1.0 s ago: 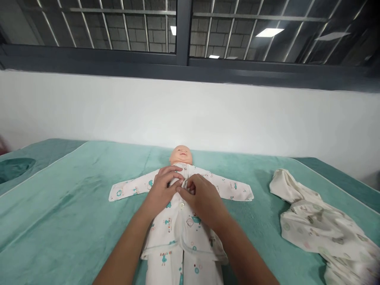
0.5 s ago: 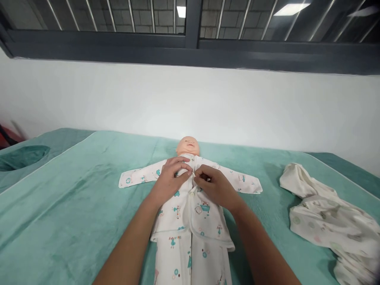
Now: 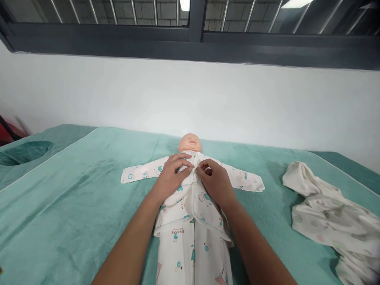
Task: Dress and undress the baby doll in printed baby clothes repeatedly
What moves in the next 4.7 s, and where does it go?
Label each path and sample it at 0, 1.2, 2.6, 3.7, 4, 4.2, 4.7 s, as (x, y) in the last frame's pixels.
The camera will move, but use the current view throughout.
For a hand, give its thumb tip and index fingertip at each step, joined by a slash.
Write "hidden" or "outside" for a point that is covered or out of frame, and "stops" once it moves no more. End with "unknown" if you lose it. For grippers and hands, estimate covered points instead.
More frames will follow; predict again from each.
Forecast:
baby doll: (191, 157) (191, 157) (191, 157) (186, 168) (188, 169) (190, 170) (201, 168)
white baby shirt with teal print: (192, 198) (192, 198) (232, 201) (156, 191) (156, 192) (156, 193) (164, 194)
left hand: (191, 167)/(194, 170) (194, 183)/(195, 185) (129, 171)/(131, 171) (155, 157)/(157, 162) (155, 157)/(158, 161) (152, 156)/(156, 159) (148, 166)/(155, 161)
right hand: (200, 168)/(200, 172) (199, 184)/(198, 190) (272, 204)/(271, 203) (161, 164)/(167, 164) (163, 170)/(165, 166) (165, 168)/(165, 162) (182, 159)/(180, 155)

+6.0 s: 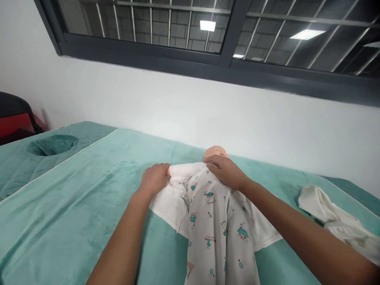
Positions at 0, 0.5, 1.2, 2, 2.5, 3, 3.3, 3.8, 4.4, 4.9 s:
baby doll: (213, 179) (215, 176) (228, 181) (206, 172) (214, 177) (213, 193) stops
white baby shirt with teal print: (176, 201) (176, 201) (259, 217) (253, 208) (271, 223) stops
white baby pants with teal print: (217, 230) (217, 230) (217, 230) (217, 230) (217, 230) (217, 250) (218, 268) (216, 269) (212, 275) (214, 283)
left hand: (166, 175)/(169, 174) (166, 174)/(166, 176) (237, 173)/(236, 170) (226, 167)/(225, 163) (239, 178)/(234, 172) (212, 181)/(203, 177) (212, 201)/(203, 200) (193, 228)/(193, 221) (188, 276)/(188, 248) outside/(185, 273)
right hand: (210, 164)/(206, 165) (237, 175)/(236, 173) (249, 179)/(244, 180) (258, 178)/(251, 175) (265, 170)/(259, 167) (225, 182)/(229, 184) (238, 194)/(243, 206) (236, 223)/(240, 225) (243, 269)/(245, 262) outside/(253, 284)

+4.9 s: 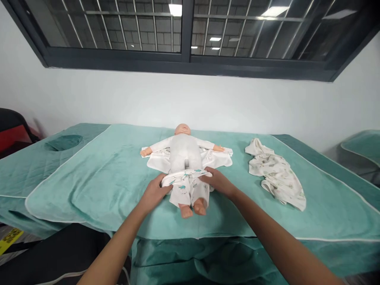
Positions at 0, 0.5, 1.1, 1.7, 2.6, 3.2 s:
baby doll: (185, 152) (185, 152) (185, 152) (185, 152) (170, 137) (122, 135)
white baby pants with teal print: (188, 187) (193, 196) (181, 176) (135, 173) (127, 174) (127, 174)
left hand: (171, 186)/(171, 181) (182, 216)/(187, 195) (137, 153)/(160, 149) (112, 141)/(113, 142) (162, 134)/(166, 138) (111, 136)/(113, 143)
right hand: (201, 178)/(203, 178) (198, 213)/(200, 199) (211, 145)/(190, 158) (140, 134)/(142, 141) (172, 121)/(175, 129) (131, 123)/(134, 122)

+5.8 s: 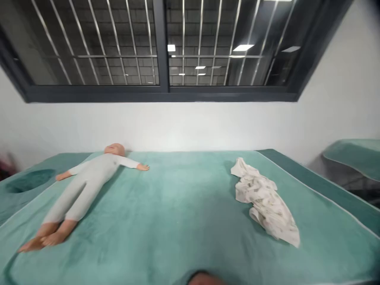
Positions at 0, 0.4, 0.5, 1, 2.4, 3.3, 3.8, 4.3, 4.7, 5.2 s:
cream baby shirt with pale print: (245, 170) (245, 170) (245, 170) (245, 170) (266, 184) (189, 177) (171, 205) (172, 201) (144, 216) (154, 210)
cream baby pants with pale print: (268, 207) (268, 207) (268, 207) (272, 214) (212, 215) (246, 228) (258, 208) (253, 201) stops

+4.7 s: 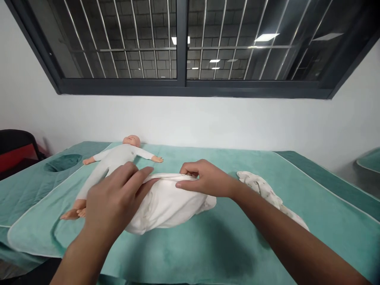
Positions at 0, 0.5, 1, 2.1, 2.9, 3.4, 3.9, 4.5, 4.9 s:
cream baby shirt with pale print: (169, 201) (178, 197) (180, 193) (198, 205) (190, 184) (189, 179) (190, 176) (189, 179) (189, 180)
left hand: (147, 178)/(149, 170) (129, 175)/(129, 165) (123, 168)/(128, 173) (143, 182)/(140, 177) (179, 174)/(179, 167) (179, 170)/(179, 162) (180, 167)/(178, 157) (182, 169)/(176, 161) (180, 165)/(177, 160)
right hand: (181, 182)/(187, 182) (215, 171)/(210, 169) (234, 174)/(223, 168) (242, 180)/(237, 182) (197, 175)/(200, 165) (194, 169)/(198, 160) (196, 167)/(199, 156) (194, 170)/(198, 161) (192, 164)/(197, 160)

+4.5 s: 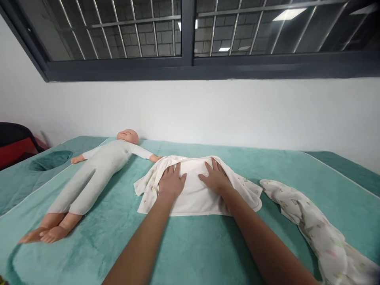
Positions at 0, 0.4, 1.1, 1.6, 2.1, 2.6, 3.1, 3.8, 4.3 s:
left hand: (185, 174)/(178, 163) (183, 168)/(179, 161) (173, 164)/(175, 162) (137, 168)/(138, 166) (149, 169)/(152, 169) (148, 166)/(150, 164) (154, 170)/(157, 168) (166, 179)/(171, 175) (180, 211)/(189, 210)
right hand: (200, 174)/(206, 162) (199, 167)/(204, 161) (188, 174)/(190, 165) (176, 184)/(177, 173) (176, 184)/(177, 173) (173, 175)/(176, 168) (170, 163)/(173, 161) (173, 200)/(175, 183) (234, 208)/(228, 207)

